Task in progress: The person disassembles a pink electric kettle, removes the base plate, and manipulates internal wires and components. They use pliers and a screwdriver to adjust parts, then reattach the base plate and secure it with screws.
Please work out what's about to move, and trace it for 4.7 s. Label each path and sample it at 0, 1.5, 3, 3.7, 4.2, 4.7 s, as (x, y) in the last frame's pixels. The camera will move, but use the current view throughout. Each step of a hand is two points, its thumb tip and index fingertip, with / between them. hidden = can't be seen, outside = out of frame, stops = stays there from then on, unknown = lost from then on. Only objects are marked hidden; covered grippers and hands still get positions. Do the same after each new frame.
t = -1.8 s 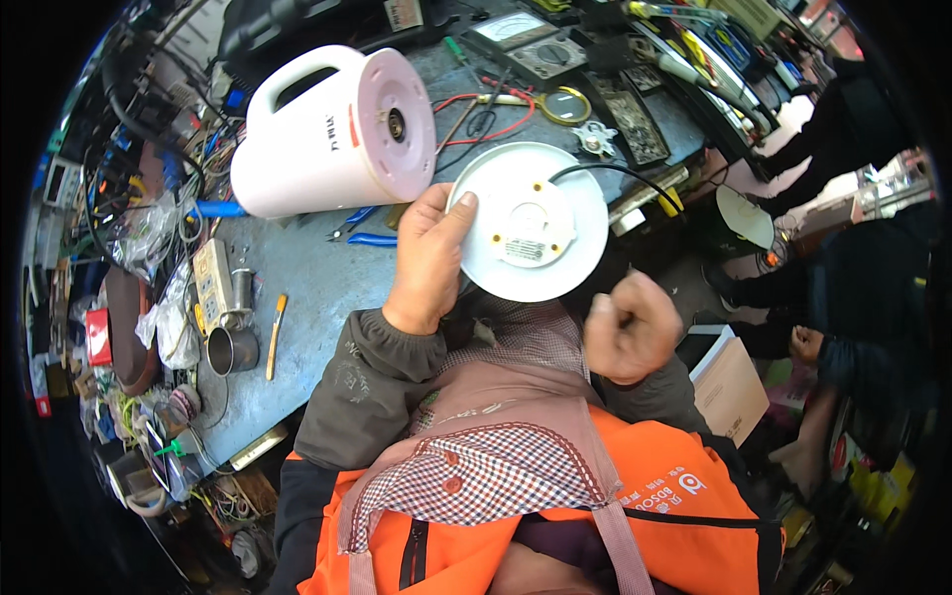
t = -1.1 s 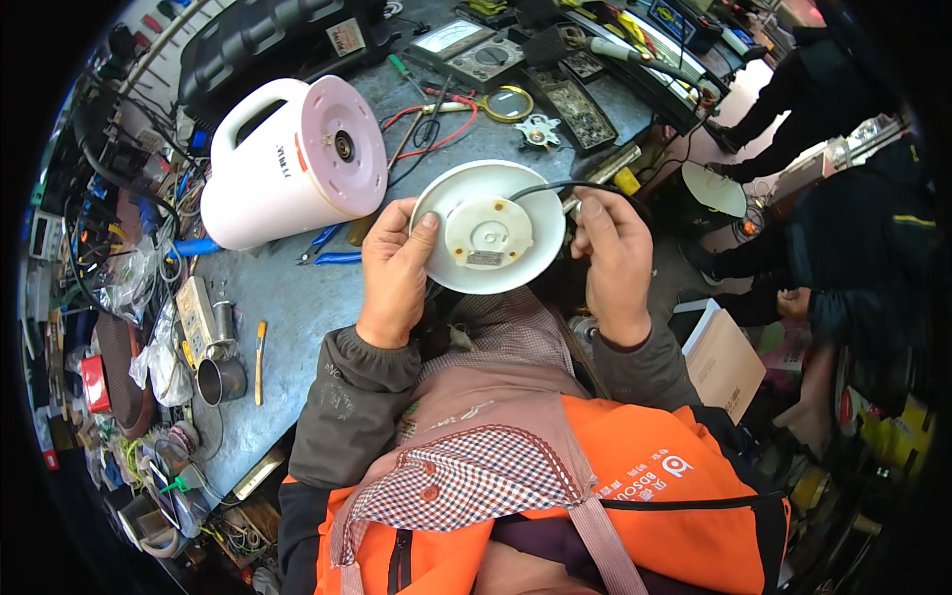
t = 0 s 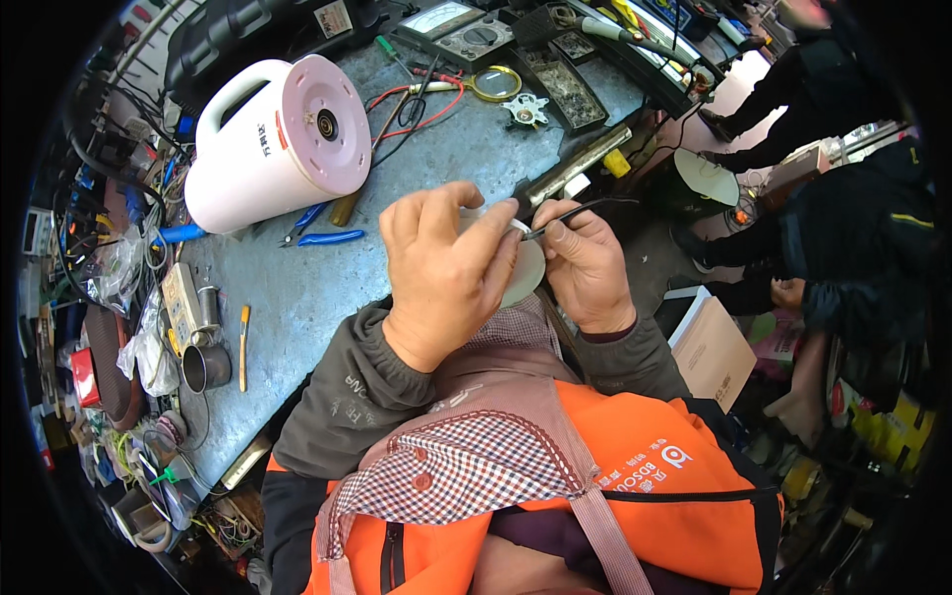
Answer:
white round kettle power base with black cord: (518, 262) (492, 283) (376, 245) (416, 196) (440, 217) (375, 211)
left hand: (501, 243)/(507, 207) (443, 244)/(401, 219) (338, 226)/(324, 198) (354, 190)/(336, 172) (391, 216)/(374, 199) (305, 204)/(302, 175)
right hand: (554, 219)/(538, 218) (556, 239)/(549, 242) (537, 260)/(523, 264) (615, 233)/(615, 206) (636, 223)/(619, 189) (543, 250)/(541, 241)

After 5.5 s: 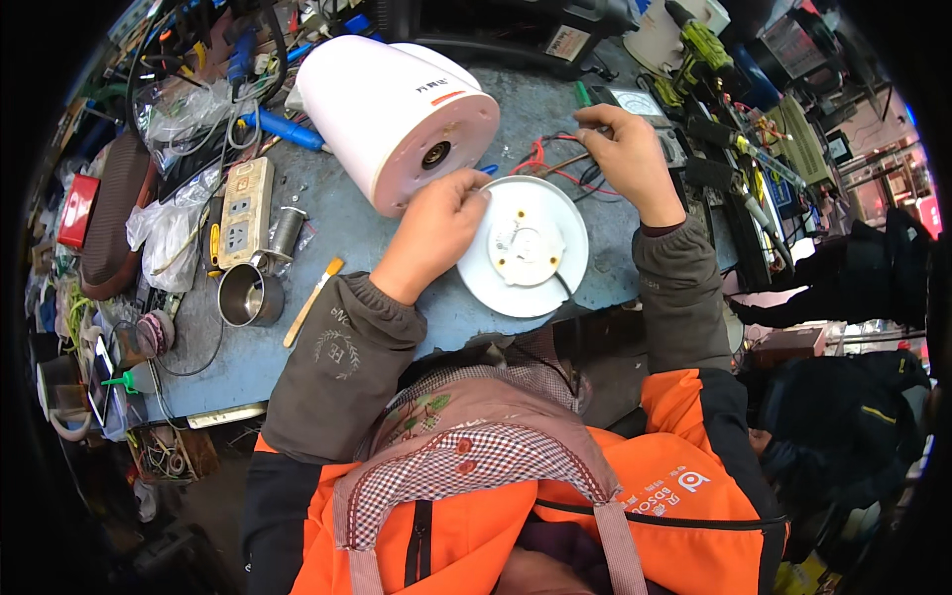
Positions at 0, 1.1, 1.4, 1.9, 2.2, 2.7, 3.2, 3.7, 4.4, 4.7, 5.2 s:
white round kettle power base with black cord: (524, 247) (550, 286) (564, 246) (535, 244) (533, 246) (529, 247) (529, 247) (538, 247) (545, 226) (531, 218) (531, 220)
pink electric kettle: (397, 122) (397, 122) (397, 122) (397, 122) (397, 122) (390, 124) (373, 138) stops
screwdriver with thick green and black handle: hidden hidden hidden hidden hidden hidden (444, 83) (444, 83) (547, 68) (657, 185) (606, 222)
left hand: (487, 196)/(489, 181) (529, 223)/(527, 195) (542, 232)/(525, 195) (507, 240)/(500, 207) (505, 247)/(497, 208) (432, 175)/(437, 187) (405, 220)/(406, 220) (529, 236)/(523, 218) (531, 216)/(528, 198) (513, 208)/(509, 190) (517, 207)/(512, 191)
right hand: (579, 133)/(577, 118) (463, 234)/(440, 216) (553, 206)/(544, 192) (631, 271)/(633, 263) (617, 278)/(620, 272) (614, 272)/(617, 269) (611, 275)/(615, 270) (538, 135)/(535, 119) (561, 88)/(562, 77) (654, 186)/(732, 140) (576, 235)/(685, 198)

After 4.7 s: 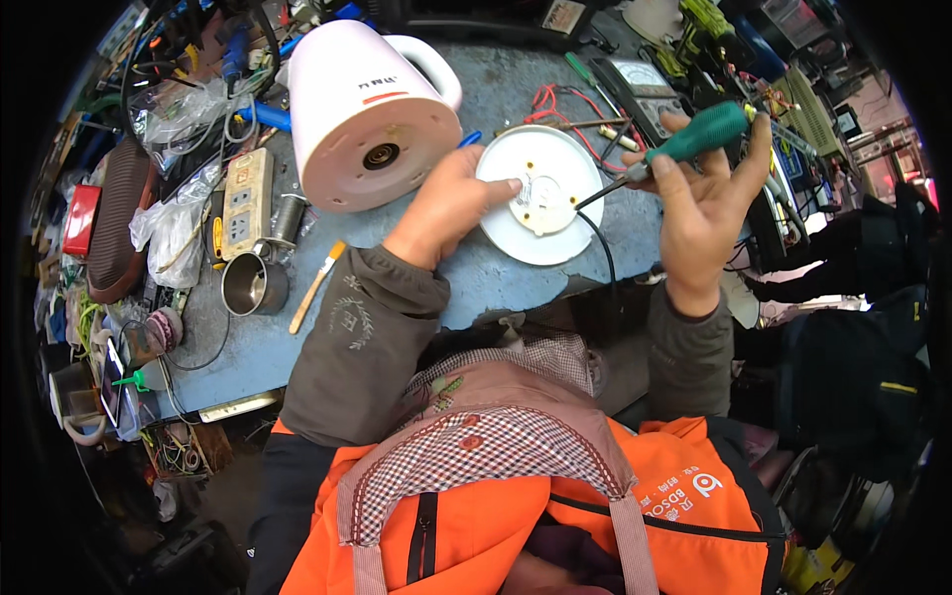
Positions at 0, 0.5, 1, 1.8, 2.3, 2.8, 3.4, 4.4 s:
screwdriver with thick green and black handle: (666, 155) (615, 193) (594, 226) (599, 214) (596, 222) (605, 223) (652, 204) (640, 185)
right hand: (663, 155)/(741, 108) (586, 208)/(696, 166) (590, 243)/(603, 215) (616, 223)/(615, 181) (615, 225)/(626, 185) (637, 229)/(642, 200) (681, 207)/(687, 190) (666, 169)/(678, 149)

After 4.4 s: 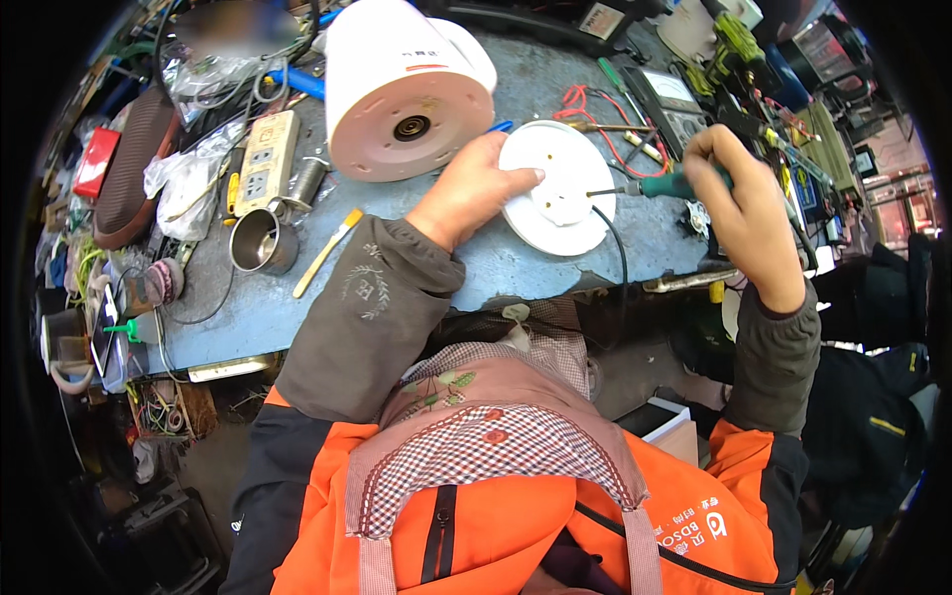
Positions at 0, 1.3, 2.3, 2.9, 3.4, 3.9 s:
screwdriver with thick green and black handle: (659, 186) (662, 181) (642, 144) (598, 107) (607, 115) (612, 123)
right hand: (686, 173)/(699, 156) (692, 177)/(696, 159) (666, 143)/(679, 117) (600, 102)/(609, 83) (607, 85)/(616, 52) (637, 110)/(632, 71)

